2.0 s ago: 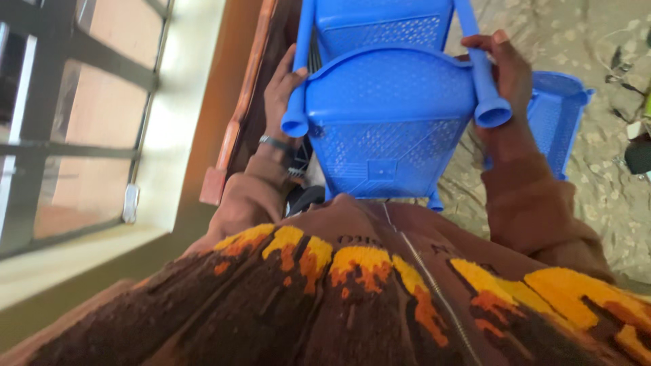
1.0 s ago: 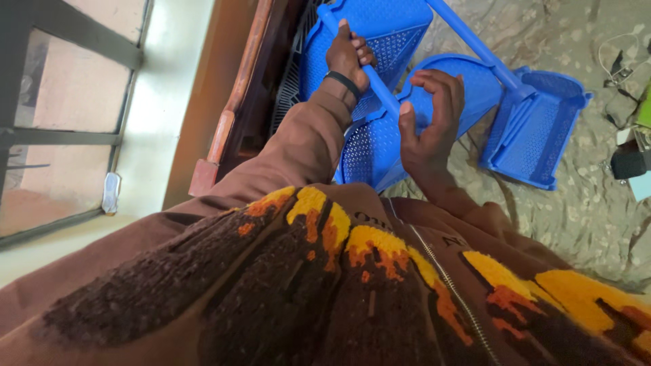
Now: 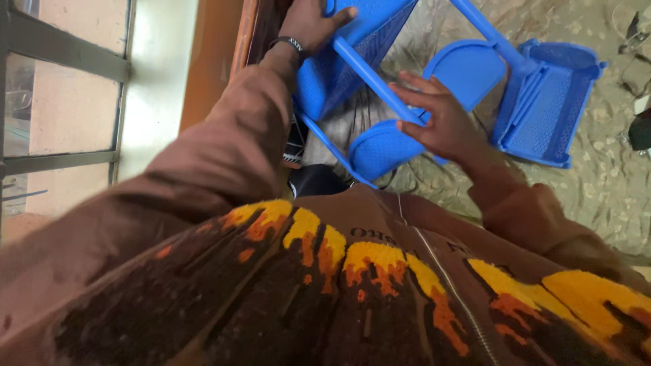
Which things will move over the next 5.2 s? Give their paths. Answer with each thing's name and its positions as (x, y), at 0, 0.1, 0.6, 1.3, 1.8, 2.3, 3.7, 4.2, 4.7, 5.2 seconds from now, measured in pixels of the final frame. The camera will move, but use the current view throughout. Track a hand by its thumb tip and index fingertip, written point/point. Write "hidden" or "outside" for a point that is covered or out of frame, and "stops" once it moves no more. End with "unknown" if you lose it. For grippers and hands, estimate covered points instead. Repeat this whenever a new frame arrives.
blue plastic two-tier basket rack: (395, 76) (397, 76) (393, 69) (403, 71) (400, 61) (394, 53) (395, 78) (377, 71) (377, 78) (378, 84)
left hand: (350, 3)/outside (338, 4)/(322, 7) (316, 10)/(313, 9) (311, 35)/(314, 42) (305, 35)/(305, 45) (308, 47)/(311, 46) (336, 46)/(339, 51) (314, 59)/(324, 65) (401, 116)/(389, 107) (394, 124)/(381, 132)
right hand: (401, 128)/(395, 87) (429, 113)/(429, 79) (540, 35)/(524, 31) (557, 17)/outside (528, 8)/outside (483, 10)/outside (355, 85)/(373, 64) (386, 106)/(397, 75) (434, 94)/(436, 58) (461, 62)/(465, 54)

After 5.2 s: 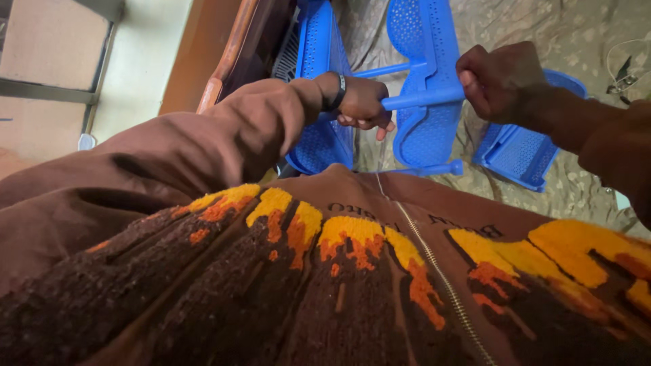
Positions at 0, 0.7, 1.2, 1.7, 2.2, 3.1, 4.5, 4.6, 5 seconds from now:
blue plastic two-tier basket rack: (378, 89) (382, 91) (386, 93) (358, 113) (361, 111) (359, 116) (363, 100) (363, 96) (375, 98)
left hand: (391, 130)/(378, 138) (402, 141)/(396, 132) (341, 28)/outside (333, 75)/(314, 23) (332, 91)/(318, 41) (336, 67)/(337, 53) (431, 141)/(419, 130) (439, 144)/(428, 134) (366, 67)/(358, 30)
right hand: (460, 75)/(465, 69) (452, 85)/(475, 68) (440, 129)/(470, 88) (392, 59)/(404, 32) (350, 67)/(373, 52) (355, 67)/(360, 50) (406, 78)/(433, 38) (406, 96)/(432, 44) (409, 138)/(449, 75)

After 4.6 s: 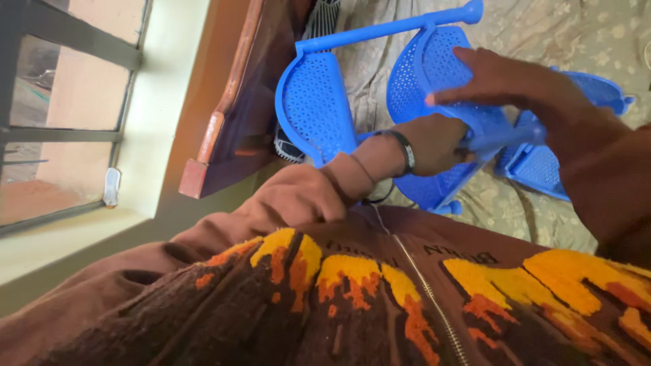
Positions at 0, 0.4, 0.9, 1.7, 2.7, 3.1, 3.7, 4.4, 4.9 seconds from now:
blue plastic two-tier basket rack: (387, 110) (400, 110) (413, 118) (411, 143) (413, 152) (402, 158) (385, 166) (383, 168) (384, 161)
left hand: (470, 155)/(458, 145) (387, 82)/(377, 47) (355, 77)/(335, 44) (386, 103)/(370, 66) (375, 113)/(356, 80) (444, 121)/(422, 92) (430, 144)/(416, 138) (421, 158)/(417, 141) (404, 141)/(414, 131)
right hand: (433, 106)/(459, 48) (438, 148)/(478, 81) (447, 156)/(481, 115) (402, 92)/(411, 79) (505, 43)/(511, 53) (482, 98)/(494, 80) (475, 145)/(484, 121) (477, 154)/(485, 120) (474, 144)/(485, 132)

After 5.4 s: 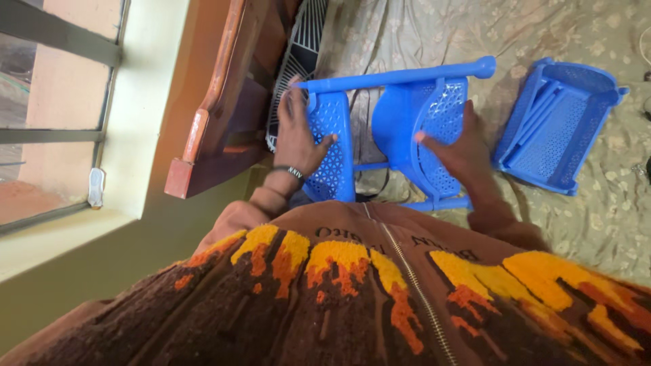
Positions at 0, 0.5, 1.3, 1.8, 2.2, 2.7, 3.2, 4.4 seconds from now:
blue plastic two-tier basket rack: (381, 134) (385, 102) (384, 86) (384, 86) (385, 92) (407, 86) (407, 72) (407, 72)
left hand: (331, 131)/(304, 88) (486, 76)/(465, 69) (317, 92)/(308, 82) (310, 91)/(306, 66) (314, 86)/(313, 72) (319, 79)/(317, 70) (398, 94)/(399, 99) (610, 102)/(608, 126)
right hand: (424, 137)/(477, 101) (446, 141)/(467, 99) (454, 111)/(458, 99) (465, 125)/(465, 105) (459, 124)/(460, 103) (465, 156)/(477, 147) (492, 137)/(480, 134) (516, 144)/(523, 151)

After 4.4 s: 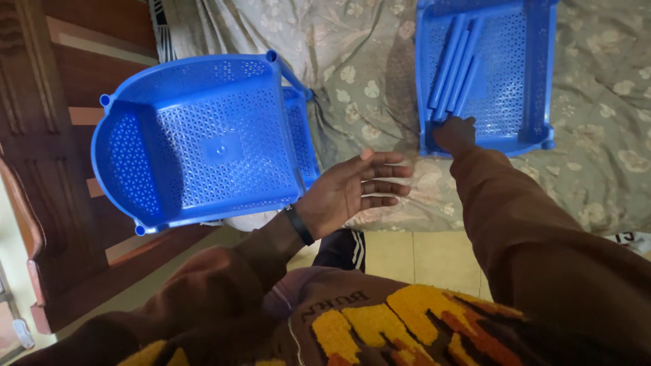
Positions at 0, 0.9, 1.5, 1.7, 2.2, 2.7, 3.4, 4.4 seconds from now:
blue plastic tube: hidden (411, 146) (92, 269) (53, 310) (141, 162) (79, 289) (36, 290) (66, 265)
left hand: (363, 150)/(401, 158) (290, 179)/(319, 171) (4, 236)/(19, 250) outside outside outside/(1, 286) outside outside/(29, 315)
right hand: (431, 125)/(446, 126) (401, 155)/(408, 139) (137, 301)/(153, 282) (75, 326)/(100, 333) (171, 240)/(194, 232) (99, 265)/(122, 254) (120, 208)/(133, 206) (118, 200)/(125, 191)

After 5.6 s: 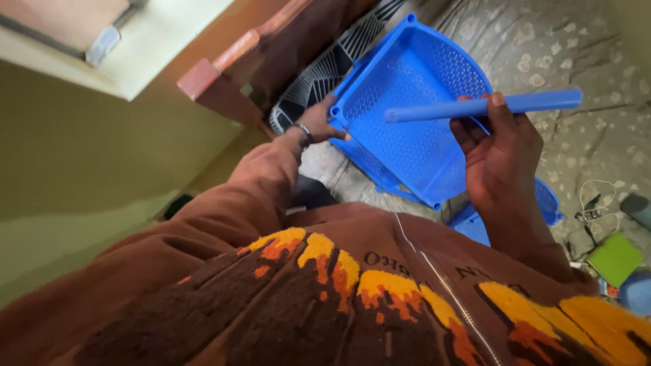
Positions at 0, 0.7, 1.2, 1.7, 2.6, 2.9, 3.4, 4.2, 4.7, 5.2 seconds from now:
blue plastic two-tier basket rack: (412, 112) (413, 116) (396, 113) (394, 109) (408, 115) (407, 117) (406, 120) (404, 121) (406, 119) (401, 116)
blue plastic tube: (483, 107) (521, 75) (469, 57) (477, 53) (491, 52) (478, 61) (456, 54) (450, 62) (449, 60) (465, 60)
left hand: (348, 137)/(337, 95) (392, 122)/(364, 75) (372, 117)/(357, 97) (373, 113)/(357, 94) (373, 115)/(359, 94) (373, 118)/(363, 96) (373, 123)/(364, 103) (378, 121)/(368, 104) (378, 116)/(373, 99) (382, 123)/(382, 103)
right hand: (497, 98)/(488, 98) (537, 64)/(535, 65) (464, 47)/(471, 42) (493, 40)/(496, 37) (490, 38)/(506, 38) (492, 39)/(499, 46) (473, 30)/(475, 32) (462, 39)/(467, 45) (464, 47)/(467, 40) (514, 68)/(537, 67)

